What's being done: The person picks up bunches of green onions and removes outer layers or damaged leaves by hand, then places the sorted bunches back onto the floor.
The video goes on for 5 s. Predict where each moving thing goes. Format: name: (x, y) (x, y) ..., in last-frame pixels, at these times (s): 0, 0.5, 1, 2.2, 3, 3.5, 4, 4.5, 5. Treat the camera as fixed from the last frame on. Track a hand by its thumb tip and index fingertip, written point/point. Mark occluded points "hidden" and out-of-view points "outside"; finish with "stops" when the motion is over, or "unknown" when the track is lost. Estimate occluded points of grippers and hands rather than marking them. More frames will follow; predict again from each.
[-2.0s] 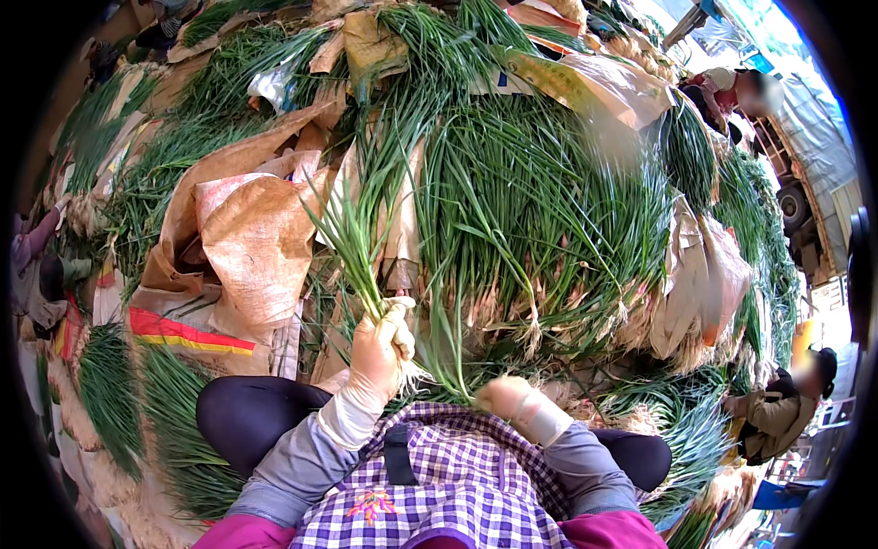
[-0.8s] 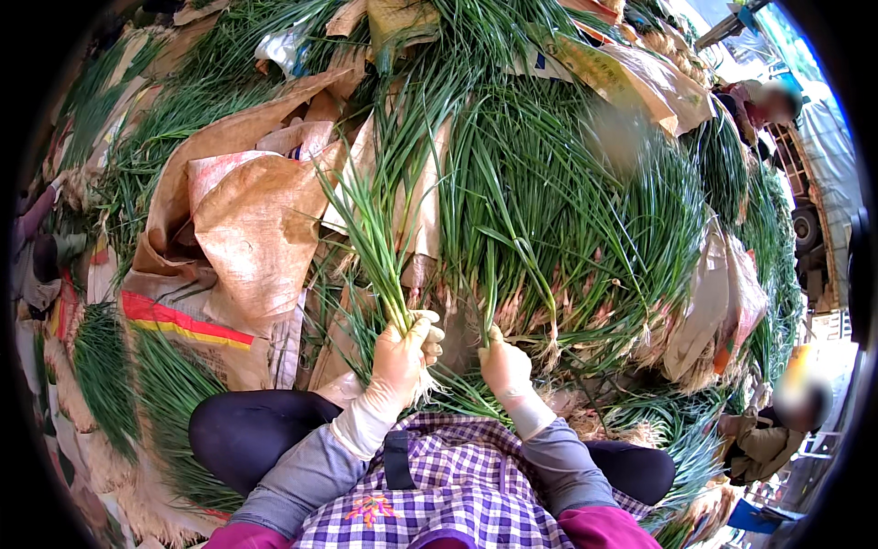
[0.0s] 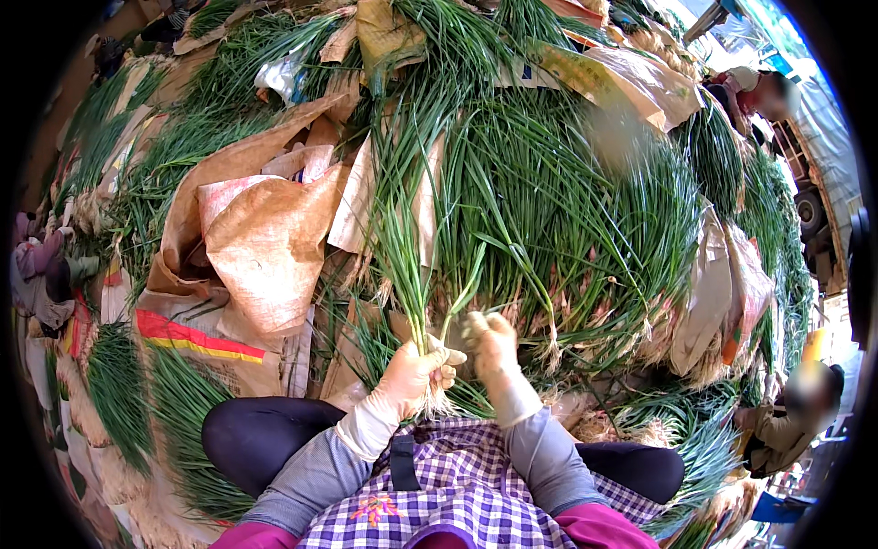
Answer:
bunch of green onions: (410, 299) (406, 296) (272, 287) (454, 347) (482, 288) (472, 287) (454, 282) (483, 306) (484, 300)
single green onion: (468, 288) (458, 288) (341, 239) hidden hidden hidden hidden hidden hidden
single green onion: hidden hidden hidden hidden (585, 285) (565, 272) (547, 285) (541, 312) (547, 281)
long bent green onion: (531, 274) (531, 274) (531, 274) (531, 274) (531, 274) (531, 274) (531, 274) (531, 274) (579, 247)
left hand: (445, 353)/(441, 350) (428, 343)/(423, 342) (282, 390)/(306, 326) (476, 398)/(474, 365) (499, 325)/(511, 327) (495, 333)/(501, 334) (489, 340)/(490, 335) (502, 363)/(501, 360) (497, 339)/(512, 338)
right hand: (472, 315)/(469, 318) (481, 333)/(485, 336) (461, 283)/(462, 285) (475, 416)/(479, 392) (585, 301)/(582, 300) (572, 287)/(566, 289) (538, 299)/(540, 299) (532, 327)/(532, 336) (618, 270)/(615, 264)

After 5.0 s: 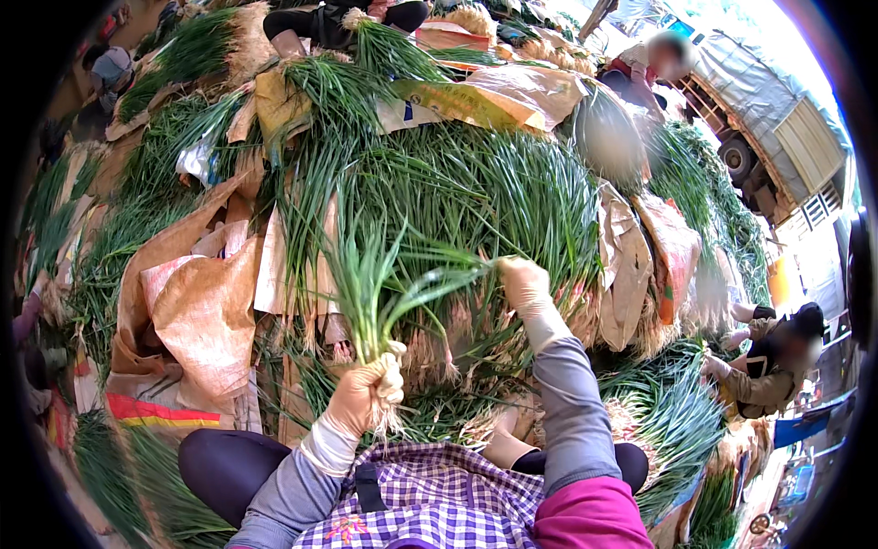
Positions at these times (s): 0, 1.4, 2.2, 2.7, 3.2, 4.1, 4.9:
bunch of green onions: (366, 324) (377, 335) (344, 329) (360, 320) (385, 334) (312, 298) (290, 305)
long bent green onion: (473, 261) (495, 298) (380, 347) hidden hidden hidden hidden
left hand: (385, 355)/(401, 352) (400, 391)/(408, 383) (363, 366)/(368, 357) (380, 360)/(388, 356) (418, 382)/(416, 377) (325, 336)/(339, 332) (317, 336)/(326, 322)
right hand: (512, 271)/(509, 266) (491, 321)/(488, 312) (416, 392)/(411, 385) (475, 283)/(485, 277) (417, 352)/(421, 360) (396, 352)/(401, 346) (414, 396)/(406, 390)

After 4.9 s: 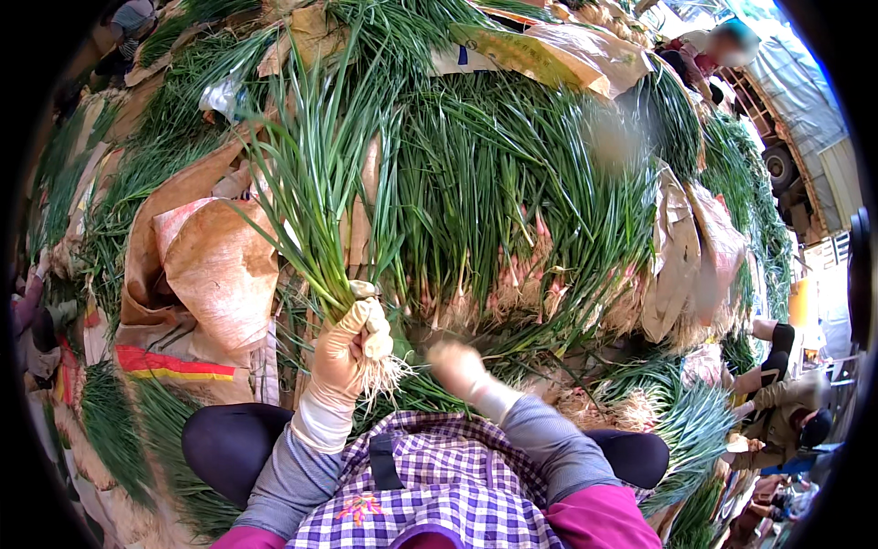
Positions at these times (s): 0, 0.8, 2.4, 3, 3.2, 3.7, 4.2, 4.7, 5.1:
bunch of green onions: (325, 265) (333, 271) (333, 271) (304, 271) (272, 266) (254, 273) (230, 283) (246, 289) (226, 289)
left hand: (356, 303)/(367, 287) (370, 323)/(376, 304) (385, 315)/(373, 300) (325, 305)/(333, 278) (303, 310)/(308, 277) (284, 310)/(288, 283) (257, 321)/(259, 290) (277, 330)/(278, 291) (265, 344)/(263, 307)
right hand: (444, 362)/(436, 355) (509, 281)/(512, 285) (492, 250)/(492, 245) (480, 312)/(468, 315) (448, 374)/(447, 375) (447, 219)/(453, 221) (417, 373)/(423, 373) (411, 278)/(411, 281) (360, 316)/(353, 301)

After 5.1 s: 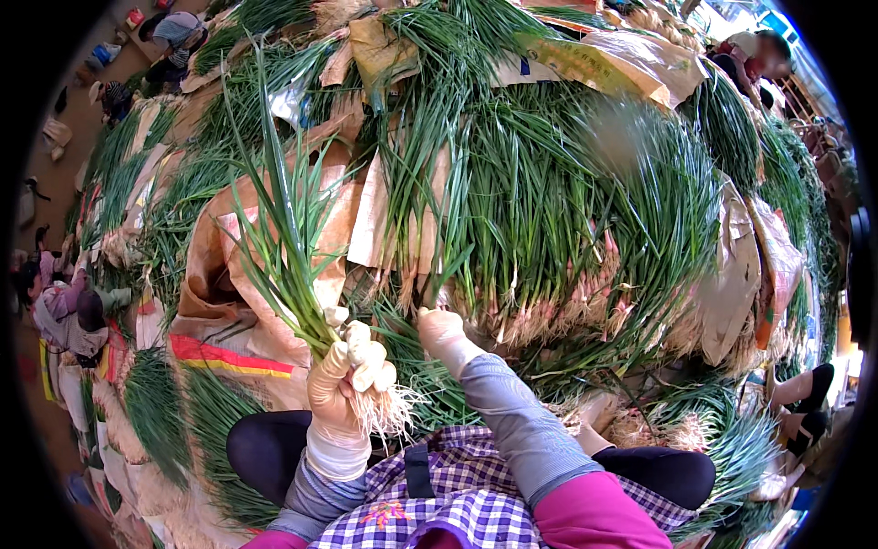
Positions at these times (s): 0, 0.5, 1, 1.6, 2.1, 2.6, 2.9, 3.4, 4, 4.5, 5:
bunch of green onions: (296, 291) (371, 300) (574, 335) (562, 297) (543, 297) (519, 293) (548, 301) (601, 300) (582, 283) (564, 248) (581, 264)
handful of unpeeled green onions: hidden (587, 368) (628, 356) (679, 250) (679, 259) (670, 244) (670, 244) (670, 244) (670, 244) (671, 209) (682, 227)
left hand: (333, 347)/(333, 311) (403, 348)/(409, 308) (589, 413)/(592, 368) (586, 340)/(593, 315) (563, 330)/(570, 313) (542, 337)/(550, 329) (574, 359)/(579, 359) (610, 364)/(607, 360) (591, 334)/(597, 336) (583, 306)/(585, 287) (599, 322)/(602, 320)
right hand: (426, 324)/(420, 309) (517, 439)/(517, 436) (516, 439)/(514, 434) (667, 278)/(676, 276) (677, 276)/(678, 275) (683, 279)/(682, 273) (659, 313)/(654, 307) (646, 336)/(641, 339) (611, 299)/(608, 307) (664, 232)/(669, 235) (595, 306)/(598, 305)

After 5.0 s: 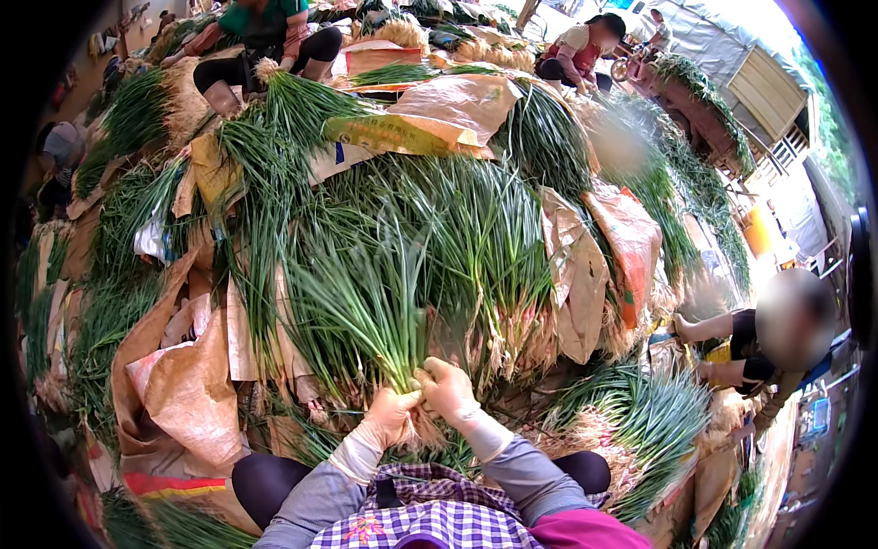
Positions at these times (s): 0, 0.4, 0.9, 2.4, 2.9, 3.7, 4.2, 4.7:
bunch of green onions: (391, 346) (367, 344) (365, 344) (402, 359) (391, 355) (390, 365) (376, 351) (396, 365)
handful of unpeeled green onions: (487, 274) (478, 255) hidden hidden hidden hidden hidden hidden
left hand: (422, 387)/(425, 384) (405, 390)/(405, 376) (396, 376)/(398, 362) (432, 406)/(436, 404) (426, 401)/(424, 384) (424, 405)/(427, 400) (415, 401)/(412, 388) (418, 415)/(421, 406)
right hand: (421, 372)/(427, 369) (481, 287)/(490, 287) (463, 427)/(459, 422) (433, 386)/(430, 388) (507, 319)/(505, 317) (450, 359)/(448, 364) (492, 304)/(497, 294) (413, 387)/(417, 388)

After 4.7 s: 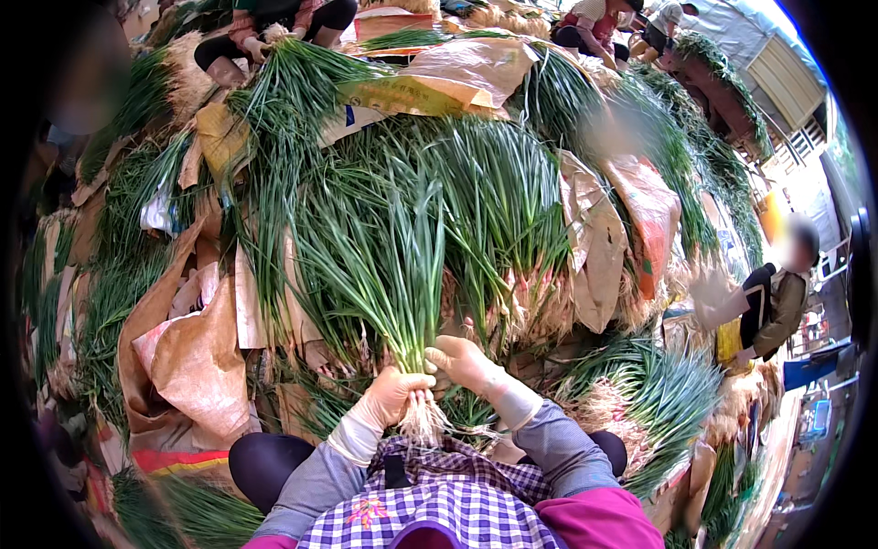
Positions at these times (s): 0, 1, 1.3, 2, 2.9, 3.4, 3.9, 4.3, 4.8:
bunch of green onions: (406, 327) (397, 326) (377, 335) (311, 312) (332, 323) (353, 323) (367, 323) (370, 317) (404, 327)
handful of unpeeled green onions: hidden hidden hidden hidden (520, 228) (529, 226) (486, 252) stops
left hand: (428, 380)/(432, 370) (426, 381)/(431, 371) (398, 374)/(403, 359) (345, 347)/(344, 337) (377, 363)/(376, 347) (385, 358)/(385, 338) (395, 353)/(402, 345) (400, 356)/(405, 342) (437, 376)/(442, 368)
right hand: (424, 350)/(428, 352) (435, 343)/(436, 344) (439, 347)/(441, 346) (432, 342)/(442, 349) (424, 407)/(424, 404) (528, 252)/(528, 256) (516, 275)/(508, 279) (497, 287)/(510, 285) (440, 346)/(432, 352)

